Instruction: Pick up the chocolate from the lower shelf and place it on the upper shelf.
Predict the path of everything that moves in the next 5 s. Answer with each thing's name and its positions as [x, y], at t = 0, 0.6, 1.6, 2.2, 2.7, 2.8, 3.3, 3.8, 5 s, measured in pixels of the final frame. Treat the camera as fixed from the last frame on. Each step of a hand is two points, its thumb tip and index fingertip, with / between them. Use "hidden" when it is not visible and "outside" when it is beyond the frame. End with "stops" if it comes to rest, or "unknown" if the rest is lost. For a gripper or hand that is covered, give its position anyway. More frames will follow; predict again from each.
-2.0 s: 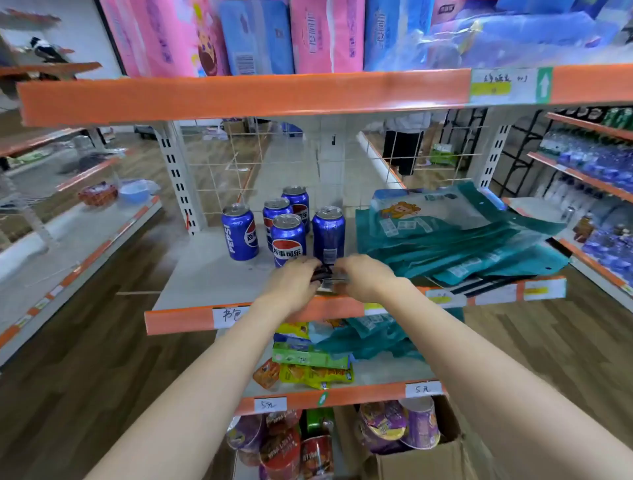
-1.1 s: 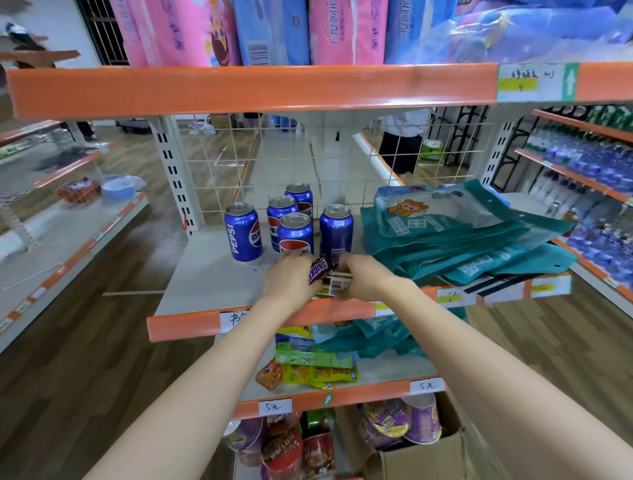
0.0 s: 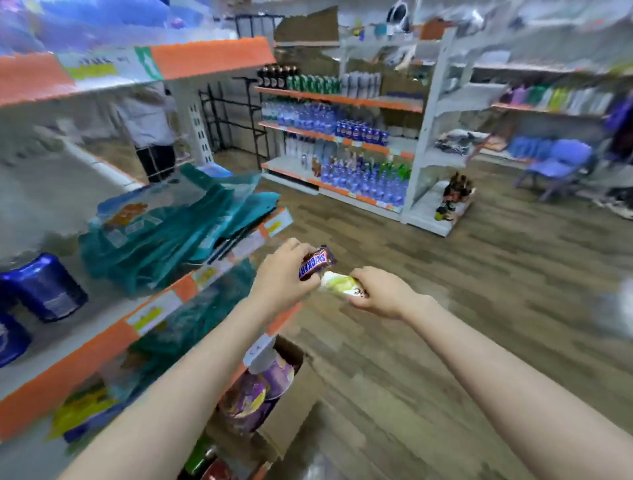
small brown Snickers bar: [315, 262] [573, 327] [597, 247] [611, 203] [597, 185] [592, 178] [576, 154] [563, 137] [496, 127]
yellow Dove chocolate bar: [343, 285] outside outside outside outside [627, 191] [601, 160] [583, 142] [505, 128]
left hand: [318, 273]/[317, 256] [576, 337]/[570, 321] [600, 253]/[597, 244] [612, 208]/[611, 201] [599, 188]/[597, 184] [594, 181]/[592, 177] [577, 155]/[574, 153] [566, 138]/[562, 137] [499, 127]/[492, 127]
right hand: [344, 298]/[353, 284] outside outside outside outside [631, 194]/[628, 190] [604, 162]/[602, 160] [586, 142]/[583, 141] [509, 128]/[503, 128]

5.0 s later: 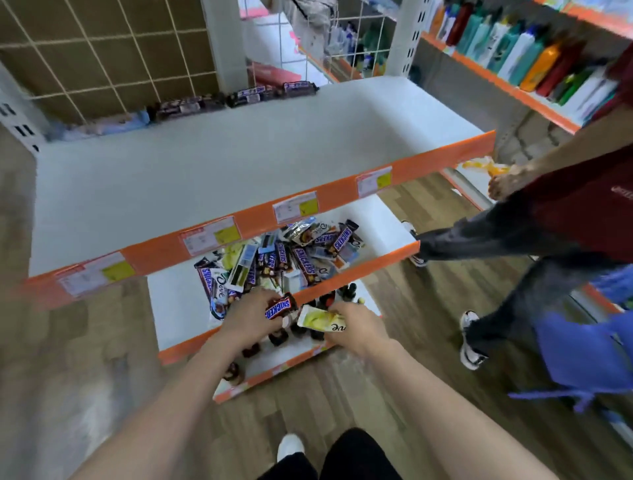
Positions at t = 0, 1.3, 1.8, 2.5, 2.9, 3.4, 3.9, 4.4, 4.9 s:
small brown Snickers bar: [280, 307] [292, 288] [289, 277] [277, 275] [277, 279] [290, 286] [301, 268] [336, 246] [347, 252]
yellow Dove chocolate bar: [321, 320] [323, 262] [319, 264] [312, 259] [308, 263] [305, 261] [313, 259] [322, 256] [321, 261]
left hand: [284, 315]/[281, 295] [297, 294]/[285, 283] [293, 281]/[282, 269] [282, 270]/[279, 271] [283, 274]/[278, 275] [286, 283]/[281, 288] [305, 271]/[301, 269] [314, 256]/[308, 243] [314, 268]/[309, 252]
right hand: [325, 333]/[329, 312] [323, 273]/[328, 257] [309, 259]/[318, 261] [321, 266]/[324, 268] [321, 260]/[303, 243] [315, 263]/[310, 249] [305, 270]/[297, 259] [338, 249]/[332, 237] [348, 256]/[345, 245]

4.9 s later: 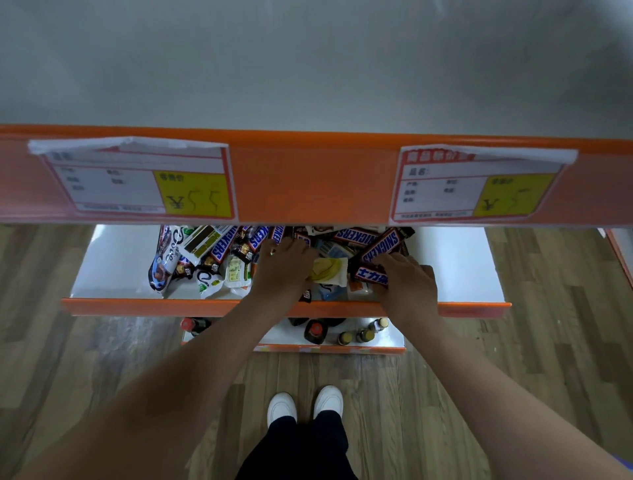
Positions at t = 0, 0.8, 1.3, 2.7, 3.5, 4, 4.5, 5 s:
small brown Snickers bar: [372, 275] [353, 295] [388, 345] outside outside outside outside outside
yellow Dove chocolate bar: [326, 270] [273, 280] [245, 344] outside outside outside outside outside
left hand: [310, 277]/[314, 248] [267, 306]/[259, 258] [238, 438]/[210, 327] outside outside outside outside outside
right hand: [371, 283]/[374, 263] [353, 310]/[354, 270] [405, 398]/[396, 327] outside outside outside outside outside

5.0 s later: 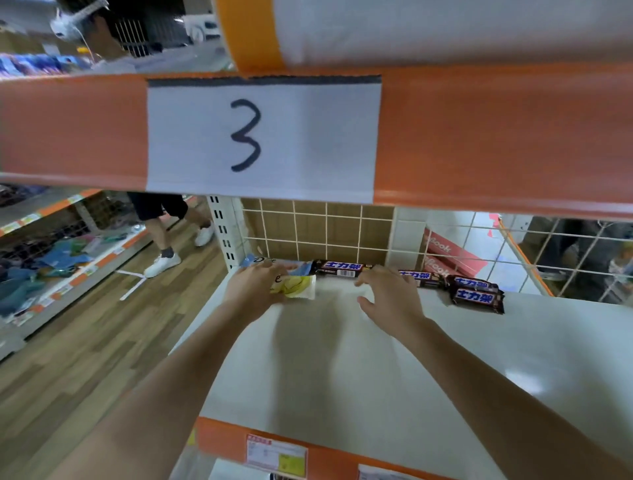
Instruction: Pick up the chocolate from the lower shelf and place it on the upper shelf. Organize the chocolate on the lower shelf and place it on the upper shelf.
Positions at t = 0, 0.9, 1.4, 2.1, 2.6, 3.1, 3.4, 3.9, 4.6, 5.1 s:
yellow Dove chocolate bar: [292, 286] [285, 272] [282, 272] [273, 275] [273, 275] [273, 275] [273, 275] hidden hidden hidden
white and brown Dove chocolate bar: hidden hidden hidden [436, 468] [436, 468] [436, 468] [436, 468] [436, 468] [429, 456] [429, 463]
left hand: [291, 294]/[291, 267] [274, 277]/[280, 258] [293, 292]/[294, 265] [393, 415]/[393, 372] outside outside outside outside outside/[337, 472] outside/[336, 474]
right hand: [358, 292]/[353, 279] [351, 298]/[344, 286] [374, 314]/[366, 295] [523, 459]/[503, 408] outside outside outside outside outside/[423, 440] outside/[424, 446]

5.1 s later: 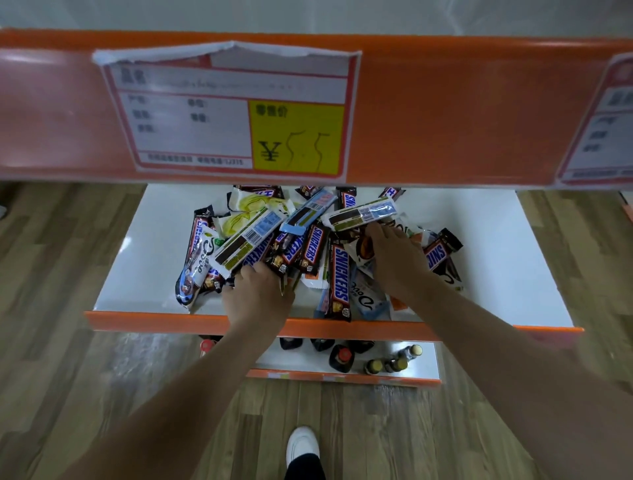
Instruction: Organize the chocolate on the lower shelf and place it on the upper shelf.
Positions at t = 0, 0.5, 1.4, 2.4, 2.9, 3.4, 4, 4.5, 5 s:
yellow Dove chocolate bar: [287, 282] [288, 274] [305, 273] [322, 294] [326, 300] [322, 294] [322, 293] [313, 308] [302, 366]
white and brown Dove chocolate bar: [374, 240] [349, 271] [357, 254] [366, 255] [325, 287] [341, 261] [348, 256] [358, 272] [372, 343]
left hand: [293, 278]/[261, 272] [296, 279]/[283, 293] [268, 285]/[285, 276] [316, 307]/[307, 272] [312, 312]/[302, 280] [313, 306]/[305, 275] [310, 315]/[303, 286] [300, 328]/[294, 294] [290, 385]/[283, 340]
right hand: [373, 264]/[368, 227] [350, 277]/[347, 246] [367, 270]/[375, 240] [339, 264]/[371, 244] [360, 280]/[326, 253] [367, 275]/[358, 245] [358, 274]/[365, 247] [375, 288]/[377, 258] [403, 361]/[400, 313]

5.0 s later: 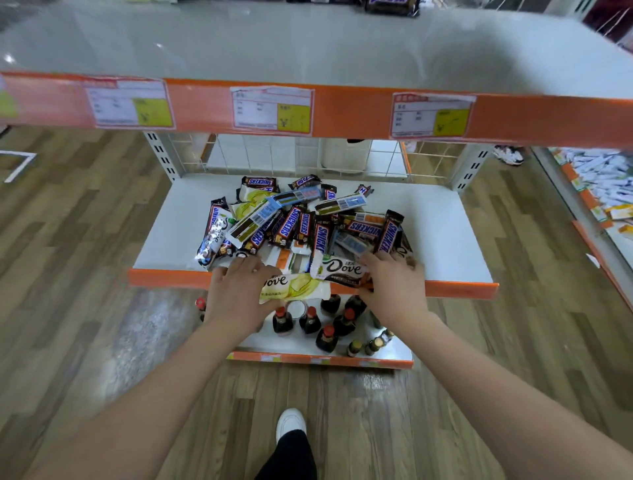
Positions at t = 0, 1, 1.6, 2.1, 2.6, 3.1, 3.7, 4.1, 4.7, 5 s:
yellow Dove chocolate bar: [293, 288] [204, 135] outside outside outside outside outside outside stops
white and brown Dove chocolate bar: [339, 268] [358, 140] outside outside outside outside outside outside outside outside
left hand: [285, 298]/[280, 270] [196, 196]/[178, 132] [180, 31]/outside [162, 15]/outside outside outside outside [40, 2]/outside [42, 10]/outside [53, 1]/outside
right hand: [359, 281]/[358, 251] [397, 158]/[392, 94] [402, 8]/outside outside outside outside outside outside outside outside

